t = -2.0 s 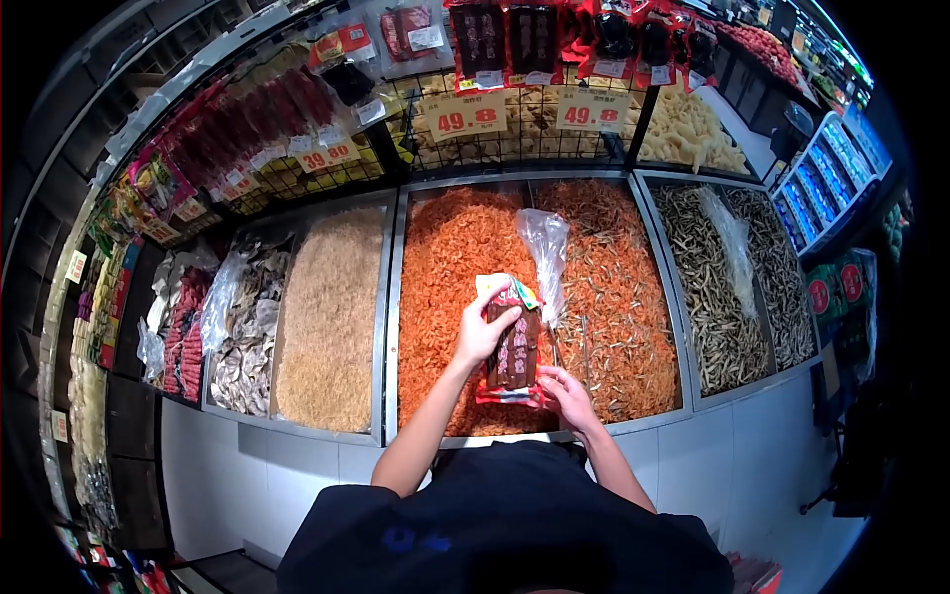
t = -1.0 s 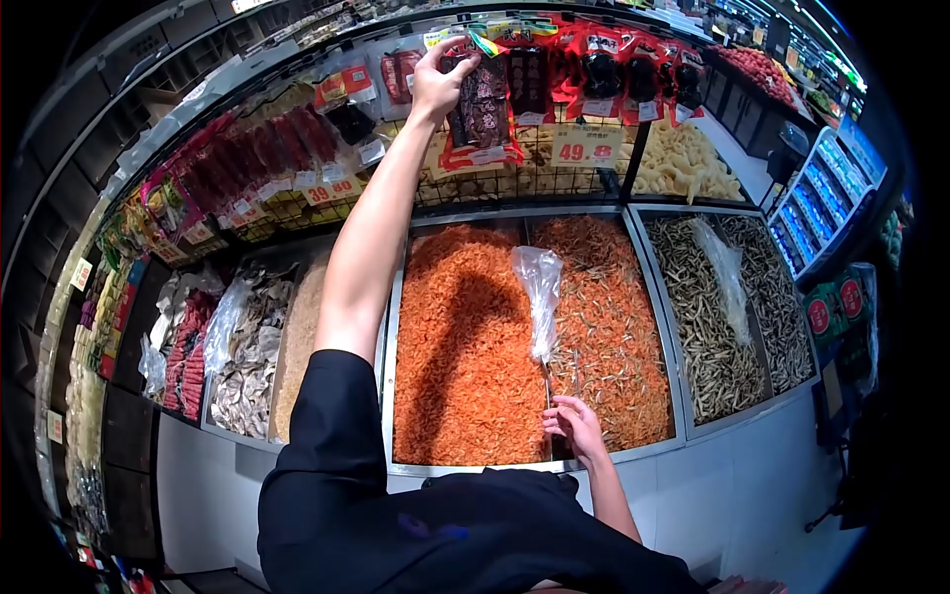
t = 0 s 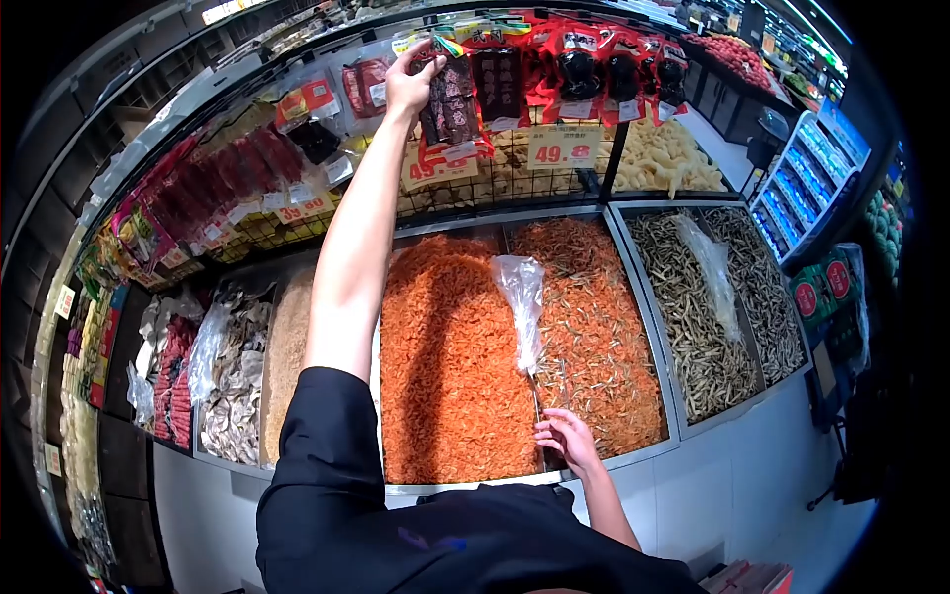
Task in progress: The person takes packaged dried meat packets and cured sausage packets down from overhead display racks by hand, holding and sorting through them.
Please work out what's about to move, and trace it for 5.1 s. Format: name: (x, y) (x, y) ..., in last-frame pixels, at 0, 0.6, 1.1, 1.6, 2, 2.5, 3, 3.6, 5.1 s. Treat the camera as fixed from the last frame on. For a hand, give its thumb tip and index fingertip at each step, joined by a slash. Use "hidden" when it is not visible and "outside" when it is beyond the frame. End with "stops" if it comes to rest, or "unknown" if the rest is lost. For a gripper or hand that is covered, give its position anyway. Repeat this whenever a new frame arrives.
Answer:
left hand: (445, 60)/(431, 42) (455, 82)/(427, 51) (461, 400)/(467, 402) (414, 495)/(424, 496) (387, 554)/(393, 552) (351, 574)/(354, 569) outside/(376, 591) (306, 541)/(307, 528) (258, 489)/(265, 485)
right hand: (555, 421)/(546, 414) (558, 422)/(550, 414) (533, 435)/(523, 434) outside unknown

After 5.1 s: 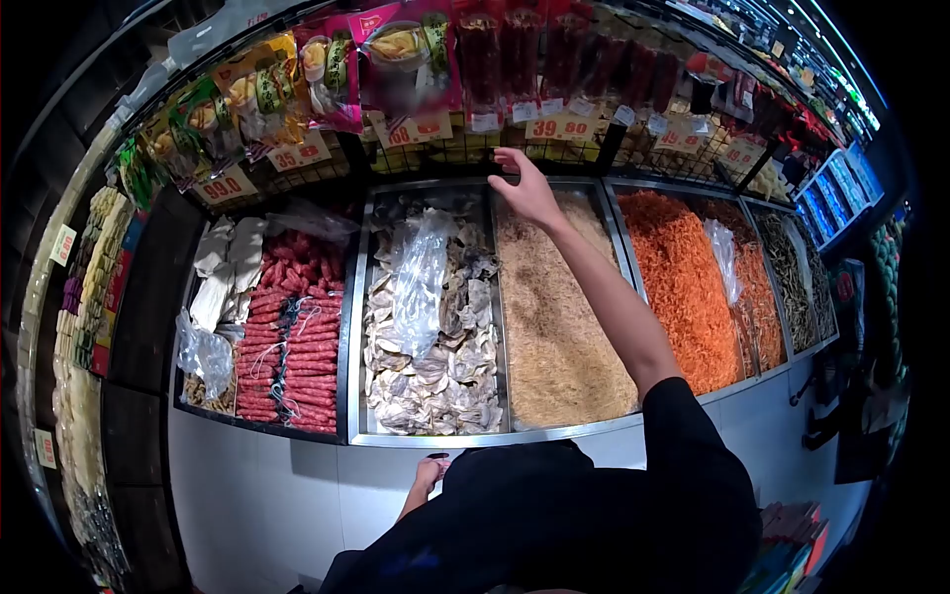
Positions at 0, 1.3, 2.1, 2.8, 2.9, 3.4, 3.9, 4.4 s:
red cured sausage packet: (479, 67) (512, 82) (444, 367) (417, 380) (417, 378) (440, 372) hidden hidden
red cured sausage packet: hidden hidden (481, 55) (481, 55) (478, 51) (524, 174) (444, 375) (420, 386)
left hand: (440, 466)/(448, 458) (425, 469)/(432, 458) (444, 359)/(455, 349) (417, 377)/(427, 369) (419, 377)/(429, 369) (430, 365)/(443, 356) (437, 361)/(453, 357) (432, 387)/(438, 377)
right hand: (490, 178)/(497, 154) (517, 84)/(517, 85) (456, 392)/(450, 369) (465, 76)/(496, 60) (464, 75)/(494, 62) (538, 200)/(532, 179) (458, 337)/(470, 335) (465, 71)/(501, 48)

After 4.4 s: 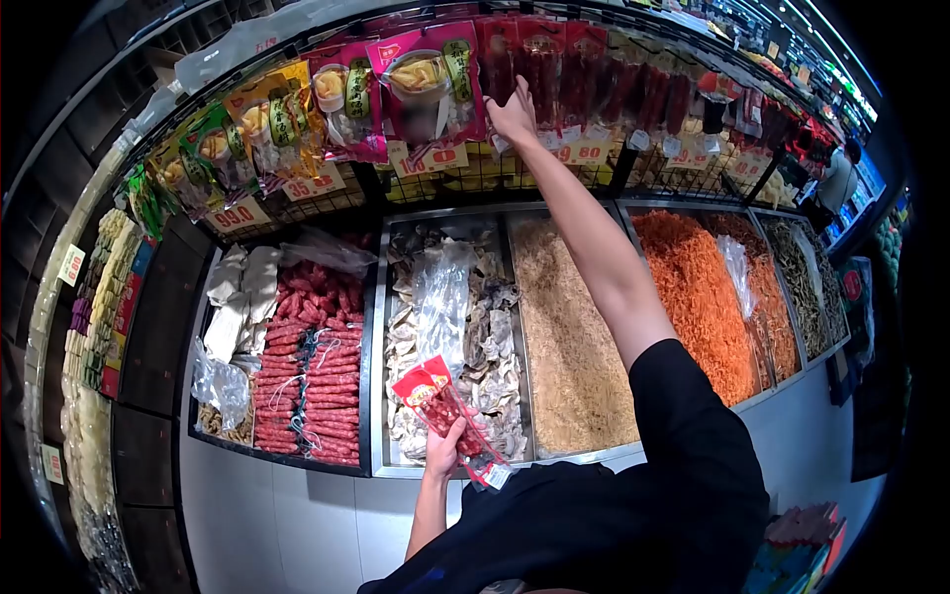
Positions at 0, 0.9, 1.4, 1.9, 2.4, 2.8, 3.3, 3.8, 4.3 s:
red cured sausage packet: (450, 422) (475, 409) hidden hidden hidden hidden hidden hidden hidden
red cured sausage packet: (500, 82) (547, 270) (483, 399) (457, 422) (456, 420) (464, 427) (482, 416) hidden hidden
red cured sausage packet: hidden (497, 79) (497, 79) (497, 79) (496, 83) (541, 118) (517, 391) (504, 407) (477, 411)
left hand: (461, 422)/(465, 411) (476, 401)/(483, 390) (475, 392)/(483, 383) (453, 409)/(469, 403) (451, 415)/(468, 407) (462, 419)/(477, 410) (476, 398)/(489, 388) (496, 408)/(501, 390) (474, 413)/(491, 397)
right hand: (484, 100)/(518, 76) (554, 300)/(548, 287) (491, 404)/(489, 384) (502, 146)/(509, 125) (480, 94)/(510, 80) (521, 103)/(531, 119) (506, 395)/(506, 374) (501, 404)/(502, 380) (541, 167)/(555, 145)

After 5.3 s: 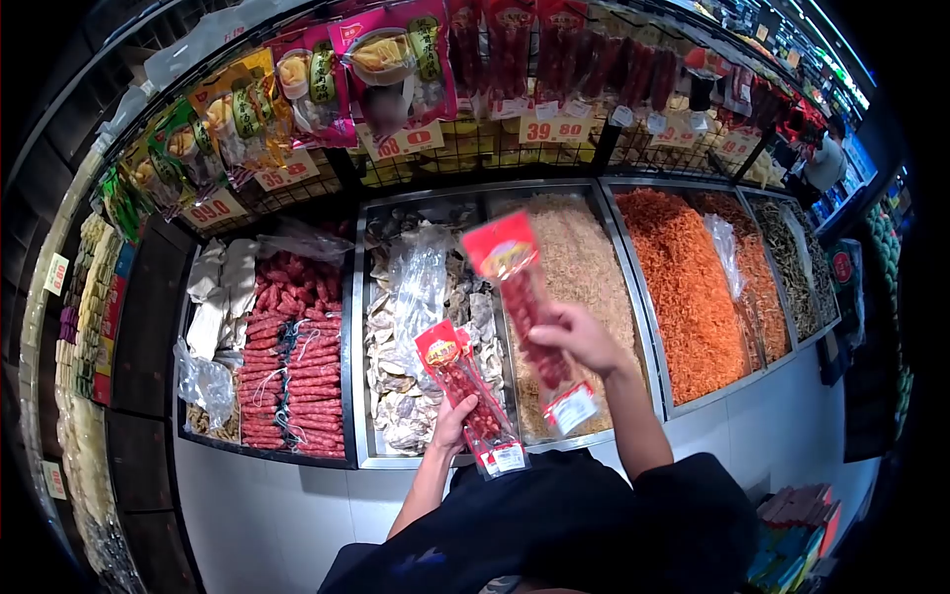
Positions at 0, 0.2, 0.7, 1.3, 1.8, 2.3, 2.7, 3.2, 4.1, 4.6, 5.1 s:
red cured sausage packet: (530, 322) (486, 394) (477, 403) (450, 409) (450, 412) (484, 405) hidden hidden hidden hidden hidden
red cured sausage packet: (509, 53) (509, 53) (509, 53) (509, 53) (548, 75) (518, 381) (501, 402) (493, 401) (460, 397) (453, 402) (472, 401)
red cured sausage packet: hidden hidden hidden hidden hidden (510, 64) (510, 64) (510, 64) (510, 64) (507, 69) (583, 268)
left hand: (473, 401)/(480, 382) (470, 396)/(478, 376) (471, 411)/(482, 386) (444, 414)/(468, 388) (441, 419)/(469, 391) (485, 407)/(493, 384) (491, 408)/(494, 381) (482, 408)/(498, 384) (436, 407)/(470, 383) (430, 412)/(460, 384) (447, 408)/(485, 383)
right hand: (531, 340)/(526, 331) (485, 398)/(493, 393) (475, 405)/(486, 386) (497, 77)/(530, 53) (545, 80)/(542, 85) (513, 406)/(510, 378) (505, 412)/(515, 375) (486, 421)/(500, 369) (509, 90)/(536, 63) (502, 78)/(530, 59) (598, 310)/(569, 275)

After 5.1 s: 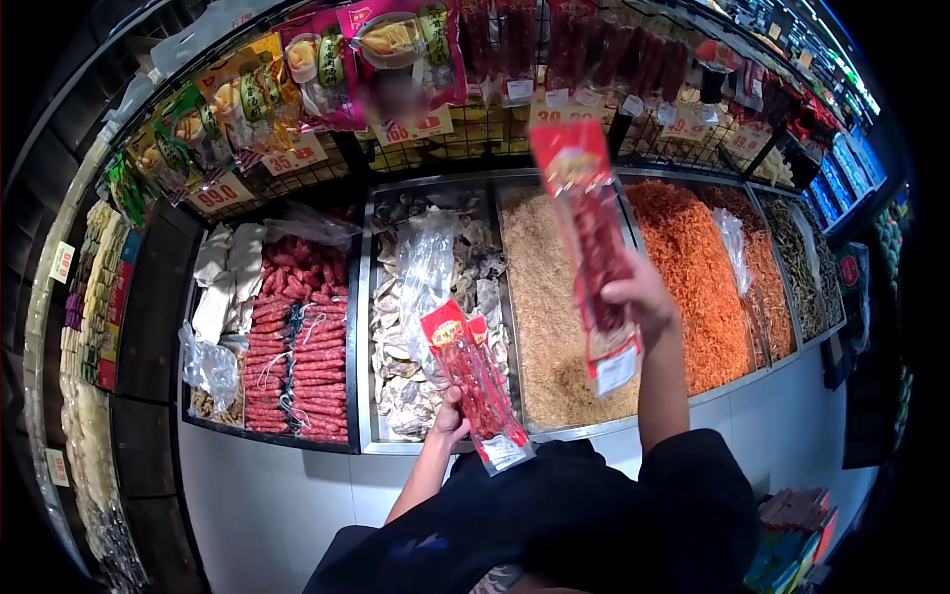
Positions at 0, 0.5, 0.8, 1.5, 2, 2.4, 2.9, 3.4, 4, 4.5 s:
red cured sausage packet: (477, 386) (484, 400) (479, 396) (470, 388) (469, 387) (468, 389) (464, 397) (469, 393) (490, 385) (569, 111)
red cured sausage packet: (591, 252) (515, 371) (562, 181) (557, 78) (563, 77) (557, 73) (522, 42) (526, 35) stops
left hand: (451, 393)/(490, 370) (472, 399)/(500, 378) (455, 402)/(490, 375) (442, 393)/(477, 368) (442, 391)/(475, 366) (439, 393)/(475, 367) (436, 404)/(465, 371) (440, 401)/(474, 375) (476, 387)/(490, 370) (460, 390)/(485, 370)
right hand: (605, 296)/(576, 261) (522, 391)/(516, 381) (562, 197)/(557, 174) (557, 80)/(557, 69) (564, 80)/(562, 67) (556, 75)/(553, 65) (513, 37)/(534, 34) (519, 212)/(516, 194) (510, 409)/(503, 349) (565, 152)/(587, 92)

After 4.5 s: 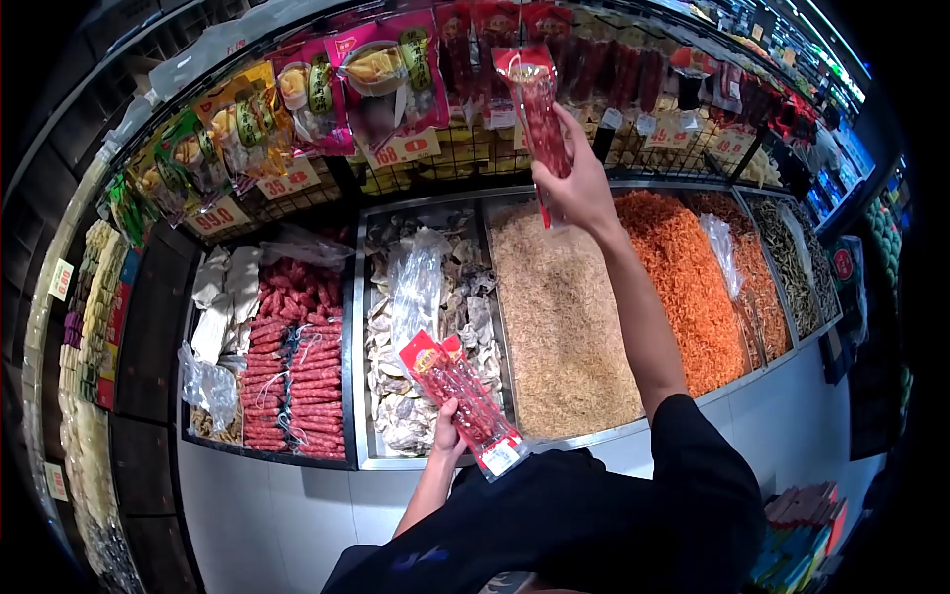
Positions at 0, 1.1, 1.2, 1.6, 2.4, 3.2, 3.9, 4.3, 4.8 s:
red cured sausage packet: (463, 405) (464, 411) (464, 410) (459, 418) (465, 391) (490, 87) (488, 85) (476, 78) (474, 78)
red cured sausage packet: (540, 128) (537, 86) (533, 85) (503, 69) (502, 60) hidden hidden hidden hidden
left hand: (452, 402)/(477, 384) (452, 407)/(475, 385) (452, 408)/(475, 387) (445, 417)/(467, 393) (467, 399)/(471, 381) (455, 402)/(466, 389) (447, 401)/(460, 387) (448, 403)/(462, 389) (437, 406)/(453, 392)
right hand: (540, 168)/(559, 109) (533, 112)/(552, 60) (524, 103)/(543, 55) (493, 92)/(513, 54) (484, 421)/(474, 362) (484, 105)/(497, 51) (476, 105)/(491, 55) (470, 89)/(487, 45) (468, 85)/(485, 47)

